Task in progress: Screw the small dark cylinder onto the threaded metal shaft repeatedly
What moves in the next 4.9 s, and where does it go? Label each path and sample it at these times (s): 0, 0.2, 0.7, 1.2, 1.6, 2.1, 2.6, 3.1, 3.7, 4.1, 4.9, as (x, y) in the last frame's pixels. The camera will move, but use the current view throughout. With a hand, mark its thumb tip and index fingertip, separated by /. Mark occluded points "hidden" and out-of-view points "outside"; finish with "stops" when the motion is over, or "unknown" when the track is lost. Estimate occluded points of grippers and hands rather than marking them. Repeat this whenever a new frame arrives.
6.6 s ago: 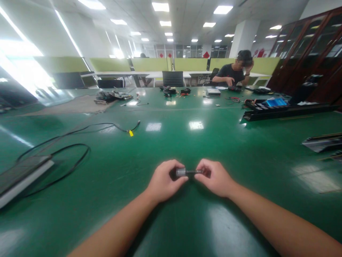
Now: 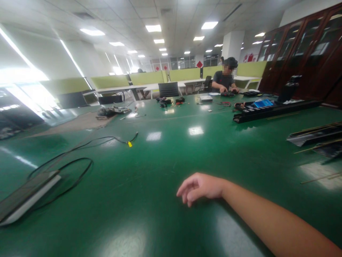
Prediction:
small metal cylinder with threaded shaft: hidden hidden hidden (106, 192) (183, 178) (180, 186) stops
right hand: (187, 202)/(178, 197) (187, 203)/(178, 197) (187, 203)/(178, 198) (187, 202)/(178, 197) (190, 176)/(186, 165) (191, 189)/(185, 185) (186, 189)/(184, 188) (185, 190)/(184, 192) (185, 190)/(184, 190) (185, 189)/(186, 189) (184, 186)/(183, 189)

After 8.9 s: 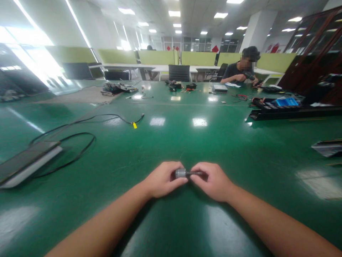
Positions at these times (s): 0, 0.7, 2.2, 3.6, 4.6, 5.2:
left hand: (188, 181)/(183, 178) (188, 179)/(183, 176) (187, 177)/(187, 172) (187, 176)/(187, 170) stops
right hand: (193, 176)/(191, 177) (193, 175)/(192, 176) (195, 173)/(193, 173) (197, 172)/(195, 172) (199, 170)/(197, 170) (199, 169)/(197, 169)

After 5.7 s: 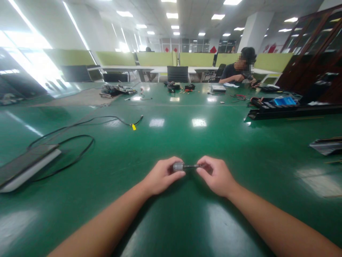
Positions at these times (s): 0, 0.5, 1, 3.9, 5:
left hand: (185, 173)/(184, 167) (185, 173)/(184, 168) (184, 171)/(184, 167) (138, 187)/(138, 178) unknown
right hand: (199, 169)/(197, 169) (199, 169)/(197, 168) (200, 167)/(199, 168) (196, 192)/(185, 188) (193, 197)/(184, 189)

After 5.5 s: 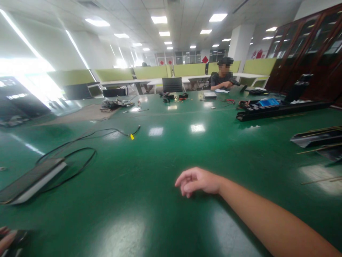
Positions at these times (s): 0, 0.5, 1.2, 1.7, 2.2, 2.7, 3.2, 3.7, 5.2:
small metal cylinder with threaded shaft: (79, 202) (108, 185) (177, 171) (182, 173) stops
right hand: (183, 192)/(176, 188) (181, 192)/(177, 187) (190, 176)/(182, 162) (189, 178)/(185, 169) (187, 177)/(185, 171) (186, 177)/(184, 172) stops

